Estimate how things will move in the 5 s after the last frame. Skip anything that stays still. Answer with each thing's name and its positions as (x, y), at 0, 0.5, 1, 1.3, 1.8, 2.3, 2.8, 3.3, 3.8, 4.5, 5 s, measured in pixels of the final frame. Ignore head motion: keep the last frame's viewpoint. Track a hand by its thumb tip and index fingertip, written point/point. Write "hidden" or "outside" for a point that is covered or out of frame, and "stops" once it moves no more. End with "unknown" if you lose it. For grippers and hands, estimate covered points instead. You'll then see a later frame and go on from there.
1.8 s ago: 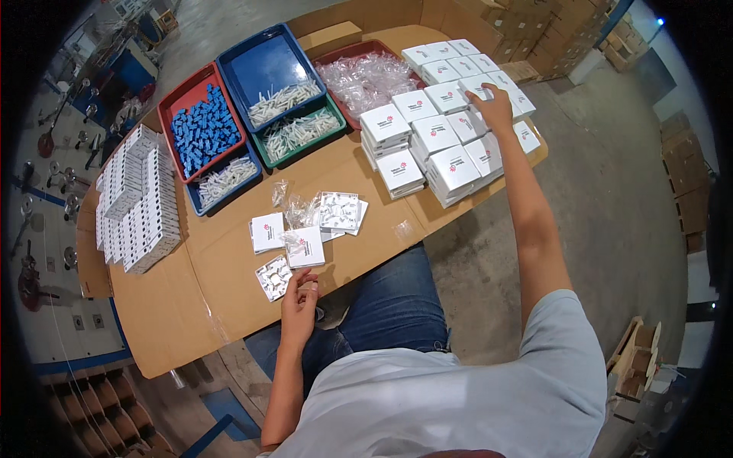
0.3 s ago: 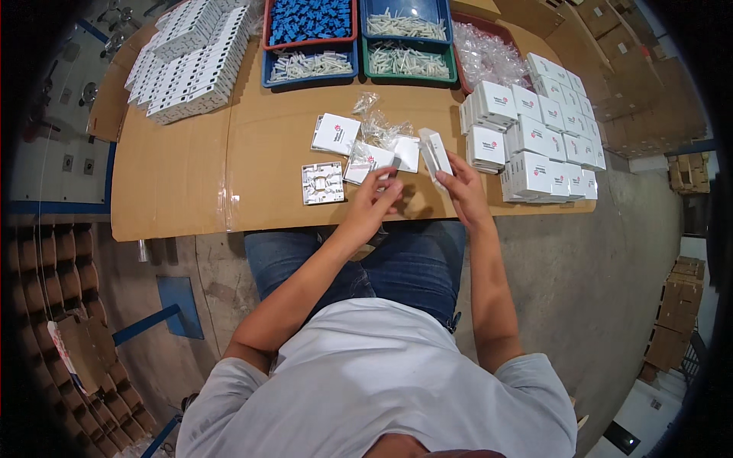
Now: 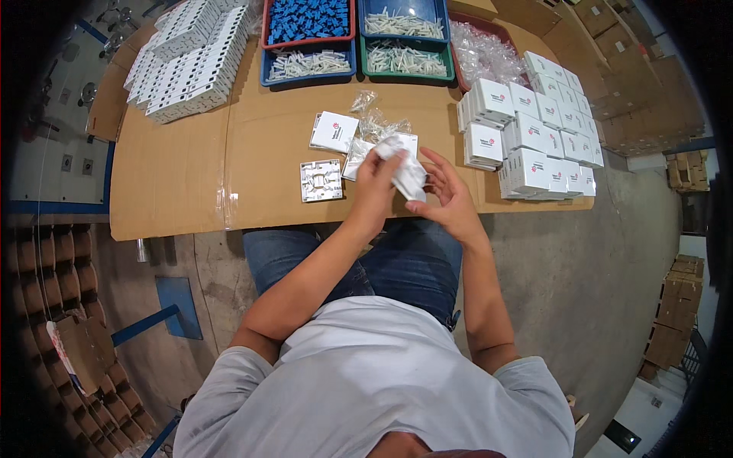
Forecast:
white square cover with red logo: (408, 172) (443, 177) (424, 166) (385, 171) (382, 170) (383, 167) (382, 167) (395, 173) (388, 166) (387, 168) (382, 169)
white plastic socket base: (400, 164) (378, 168) (381, 170) (374, 174) (373, 172) (375, 160) (375, 159) (389, 166) (382, 159) (374, 155) (371, 157)
left hand: (410, 156)/(400, 142) (339, 146)/(381, 137) (346, 148)/(386, 138) (341, 154)/(380, 139) (345, 155)/(379, 137) (379, 163)/(384, 134) (384, 172)/(384, 137) (394, 184)/(393, 149) (385, 173)/(381, 141) (347, 158)/(375, 134) (349, 160)/(376, 135)
right hand: (410, 208)/(420, 155) (480, 173)/(433, 156) (430, 174)/(425, 147) (376, 196)/(391, 156) (376, 195)/(390, 152) (376, 204)/(392, 155) (380, 207)/(395, 158) (427, 148)/(414, 143) (393, 167)/(408, 130) (375, 196)/(402, 130) (369, 199)/(388, 133)

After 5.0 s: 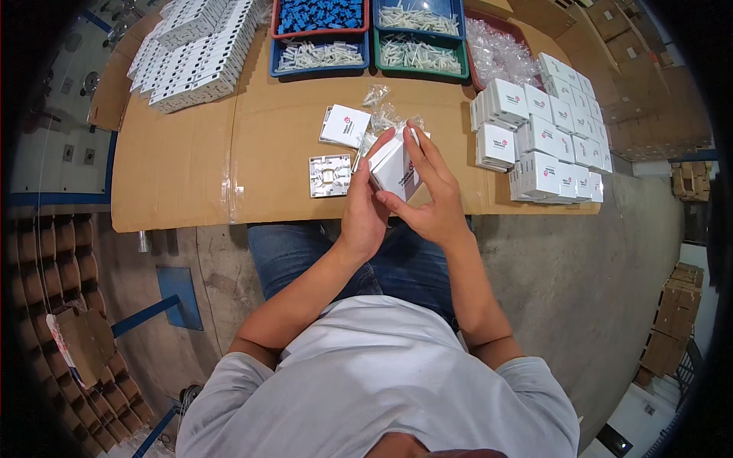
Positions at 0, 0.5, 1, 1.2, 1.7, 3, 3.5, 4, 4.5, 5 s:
white square cover with red logo: (397, 168) (406, 174) (416, 177) (402, 178) (389, 173) (380, 173) stops
white plastic socket base: (387, 156) (399, 165) (412, 168) (392, 167) (385, 157) (368, 164) hidden hidden hidden hidden
left hand: (363, 158)/(390, 132) (401, 175)/(400, 150) (410, 181)/(399, 157) (403, 173)/(393, 152) (380, 166)/(378, 153) (383, 186)/(377, 153) (336, 142)/(387, 146) (340, 147)/(385, 143) (346, 146)/(385, 144) (347, 147)/(386, 144)
right hand: (382, 198)/(404, 132) (436, 139)/(419, 138) (451, 136)/(431, 157) (427, 140)/(418, 153) (409, 165)/(410, 148) (413, 160)/(401, 152) (385, 224)/(370, 163) (380, 216)/(372, 163) (380, 219)/(368, 166) (379, 219)/(366, 167)

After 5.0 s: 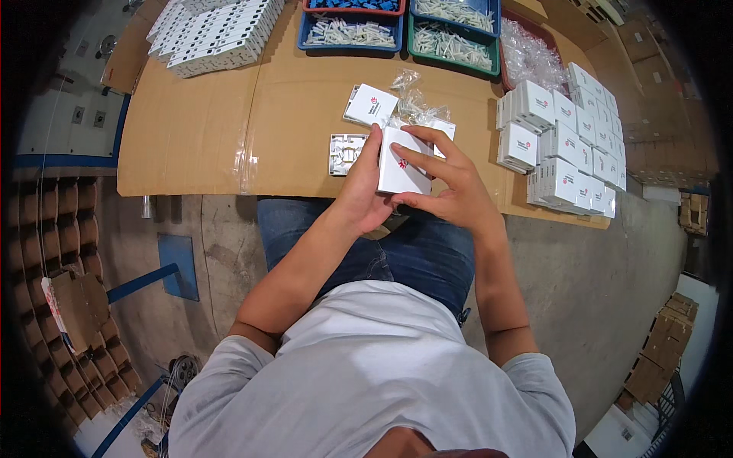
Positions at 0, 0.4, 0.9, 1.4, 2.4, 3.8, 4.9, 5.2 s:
white square cover with red logo: (405, 161) (408, 158) (415, 173) (407, 161) (425, 175) (416, 177) (581, 169) (579, 157)
white plastic socket base: hidden hidden (414, 153) (395, 145) (399, 159) (409, 169) (570, 168) (570, 157)
left hand: (375, 127)/(414, 129) (403, 146)/(414, 145) (407, 166)/(409, 143) (398, 159)/(396, 140) (426, 177)/(418, 141) (422, 183)/(417, 160) (441, 185)/(439, 174) (427, 195)/(427, 185)
right hand: (401, 204)/(395, 149) (401, 193)/(417, 129) (420, 192)/(420, 167) (440, 175)/(443, 156) (472, 181)/(466, 164) (448, 180)/(446, 156) (579, 174)/(598, 174) (573, 156)/(591, 163)

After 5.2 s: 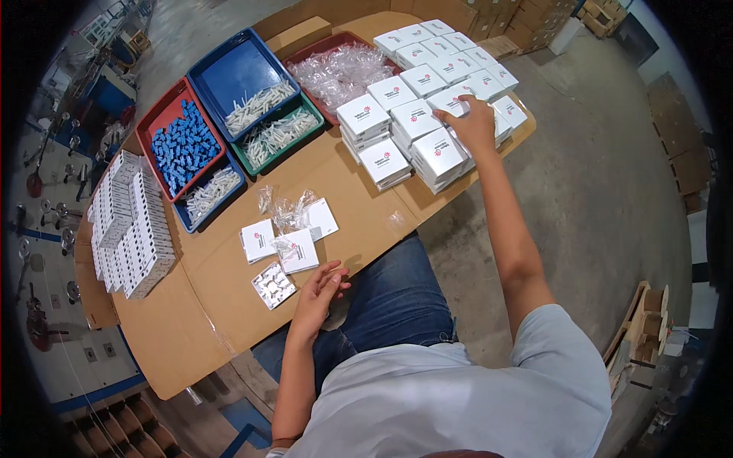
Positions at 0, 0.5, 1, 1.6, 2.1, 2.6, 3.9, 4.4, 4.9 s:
white square box with red logo: (297, 251) (297, 251) (297, 251) (297, 255) (292, 262) (286, 270) stops
small clear bag of screws: (285, 247) (285, 247) (285, 247) (284, 250) (254, 268) stops
left hand: (338, 275)/(339, 263) (340, 278)/(342, 266) (334, 278)/(328, 277) (285, 247)/(272, 241) (259, 258)/(247, 252) (261, 267)/(294, 242) stops
right hand: (436, 115)/(460, 100) (481, 120)/(481, 109) (326, 216)/(328, 198) (318, 268)/(295, 241) (317, 280)/(297, 245) (313, 288)/(293, 245) (311, 290)/(280, 268) (316, 296)/(284, 272) (318, 294)/(288, 270)

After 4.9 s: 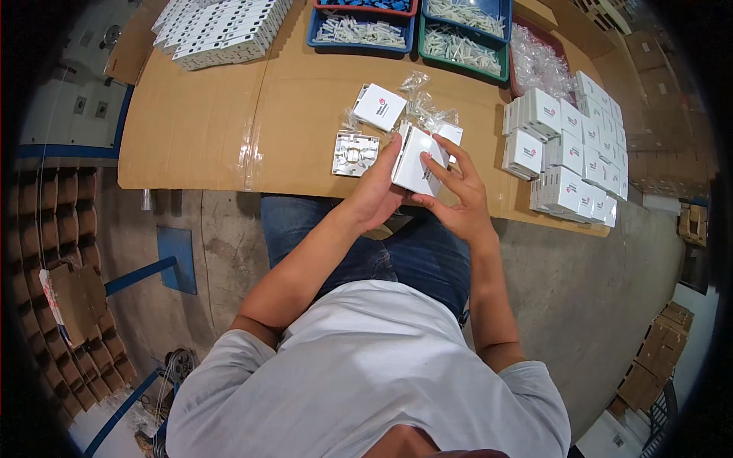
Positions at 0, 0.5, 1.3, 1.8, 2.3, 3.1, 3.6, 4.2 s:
white square box with red logo: (420, 161) (422, 161) (417, 157) (434, 152) (426, 167) (474, 226) (616, 188) (608, 174)
left hand: (394, 135)/(426, 136) (392, 135)/(427, 139) (404, 146)/(413, 138) (399, 157)/(406, 132) (396, 174)/(393, 142) (451, 211)/(451, 171) (418, 185)/(419, 173) (408, 195)/(409, 183)
right hand: (416, 200)/(421, 158) (420, 200)/(425, 156) (422, 188)/(428, 139) (422, 175)/(428, 154) (413, 189)/(419, 167) (440, 255)/(451, 192) (600, 182)/(614, 189) (601, 171)/(610, 176)

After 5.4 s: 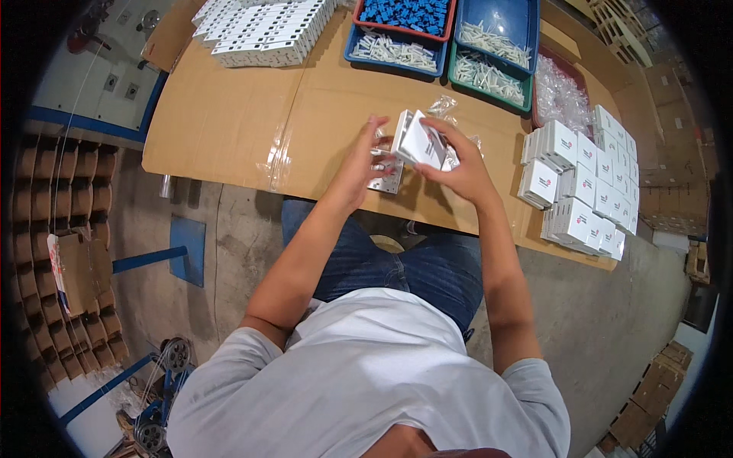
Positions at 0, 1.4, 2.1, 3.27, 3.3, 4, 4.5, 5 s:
white square box with red logo: (419, 141) (432, 187) (428, 162) (474, 237) (477, 237) (641, 195) (626, 191) hidden
left hand: (366, 120)/(379, 122) (428, 180)/(438, 181) (421, 175)/(413, 149) (481, 243)/(484, 232) (487, 242)/(489, 231) (443, 229)/(450, 211) (389, 202)/(391, 198) (341, 169)/(329, 157)
right hand: (419, 170)/(423, 125) (438, 181)/(436, 151) (453, 177)/(447, 162) (476, 260)/(482, 248) (481, 260)/(487, 248) (638, 199)/(645, 199) (623, 189)/(627, 194) (582, 178)/(577, 169)

